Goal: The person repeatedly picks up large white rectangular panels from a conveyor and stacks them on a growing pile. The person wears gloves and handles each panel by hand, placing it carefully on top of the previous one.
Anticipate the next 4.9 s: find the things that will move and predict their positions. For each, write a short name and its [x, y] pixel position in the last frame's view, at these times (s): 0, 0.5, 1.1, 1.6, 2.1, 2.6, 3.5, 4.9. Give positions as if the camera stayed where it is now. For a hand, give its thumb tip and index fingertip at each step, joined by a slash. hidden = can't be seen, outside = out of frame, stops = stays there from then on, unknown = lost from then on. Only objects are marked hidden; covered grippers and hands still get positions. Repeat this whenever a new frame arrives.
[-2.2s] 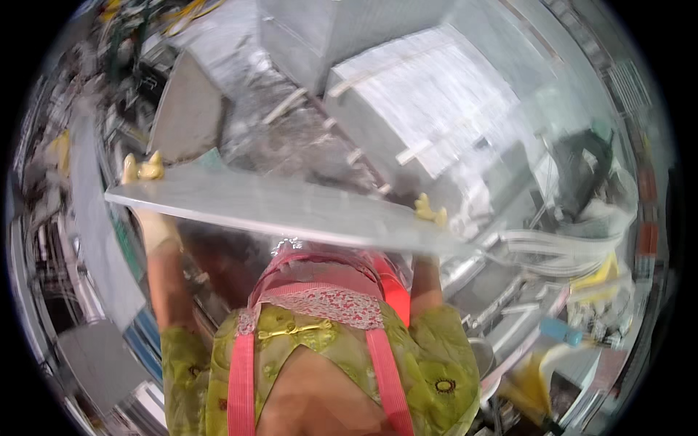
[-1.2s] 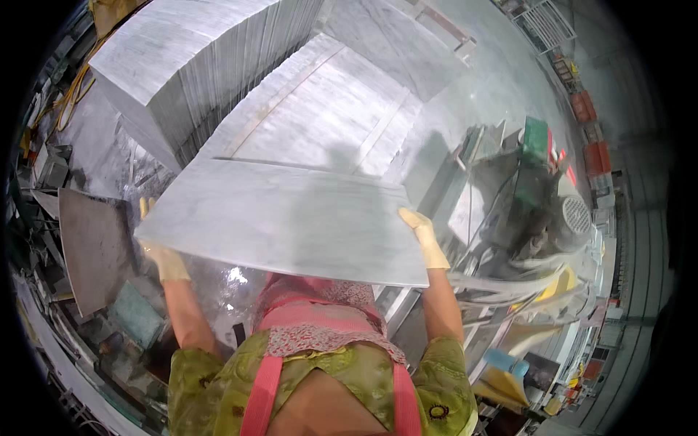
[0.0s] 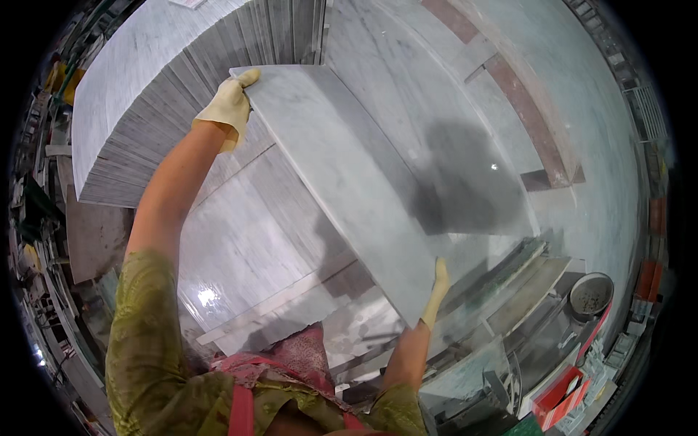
white rectangular marble panel: [349, 174] [362, 164] [430, 119] [418, 111] [418, 111] [418, 111] hidden hidden
left hand: [255, 71]/[270, 75] [270, 46]/[281, 50] [235, 163]/[249, 156] [192, 285]/[202, 281] [188, 333]/[194, 318] [118, 398]/[111, 371] [103, 394]/[112, 392] [126, 393]/[115, 390]
right hand: [441, 259]/[427, 252] [452, 249]/[434, 241] [497, 245]/[482, 236] [508, 222]/[504, 217] [311, 282]/[306, 279] [117, 378]/[132, 382] [137, 278]/[142, 285] [103, 287]/[111, 294]

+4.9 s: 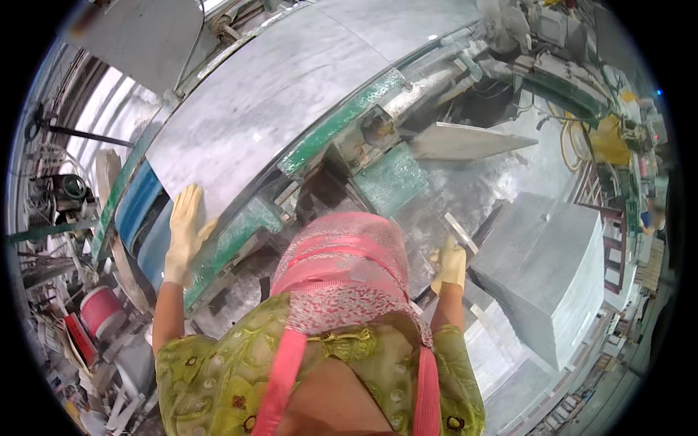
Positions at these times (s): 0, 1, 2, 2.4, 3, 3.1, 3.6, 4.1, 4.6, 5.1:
white rectangular marble panel: [260, 100] [260, 100] [260, 100] [260, 100] [260, 100] [260, 100] [260, 100] [260, 100] [260, 100] [222, 140]
left hand: [210, 222]/[198, 190] [397, 41]/[386, 26] [348, 75]/[336, 49] [306, 125]/[292, 95] [210, 232]/[187, 202] [199, 243]/[174, 214] [182, 215]/[167, 203] [198, 203]/[182, 191] [200, 205]/[189, 195] [169, 207]/[166, 209]
right hand: [450, 235]/[439, 247] [461, 270]/[451, 278] [466, 257]/[458, 262] [457, 255]/[451, 259] [447, 240]/[439, 245] [447, 242]/[436, 248] [443, 291]/[433, 295] [413, 304]/[410, 305] [408, 288]/[409, 290] [359, 242]/[353, 245]

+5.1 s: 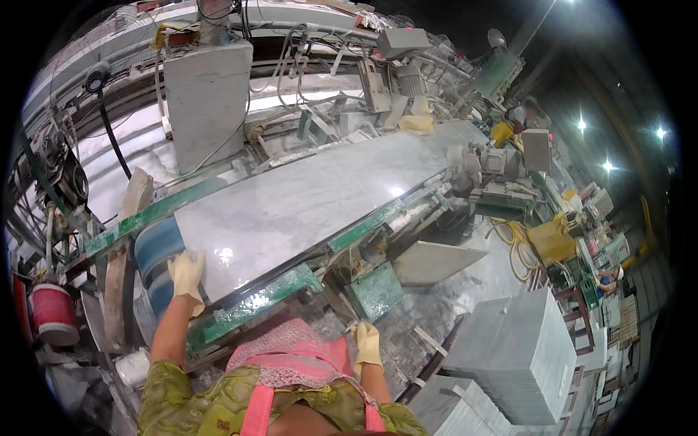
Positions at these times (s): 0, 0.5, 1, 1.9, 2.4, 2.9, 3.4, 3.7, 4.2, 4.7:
white rectangular marble panel: [278, 215] [290, 212] [263, 238] [324, 269] [333, 263] [329, 247] [336, 265] [341, 257] [357, 249] [339, 239]
left hand: [201, 253]/[190, 255] [194, 254]/[196, 255] [185, 275]/[191, 282] [318, 356]/[354, 350] [331, 374]/[358, 387] [412, 345]/[423, 302] [358, 211]/[369, 192] [333, 164]/[340, 150] [279, 116]/[276, 104] [241, 123]/[245, 114]
right hand: [361, 325]/[355, 328] [325, 303]/[312, 310] [256, 288]/[243, 285] [355, 355]/[356, 325] [379, 320]/[378, 309] [381, 329]/[377, 309] [392, 336]/[391, 311] [404, 330]/[398, 310] [444, 322]/[442, 288] [453, 290]/[454, 288]

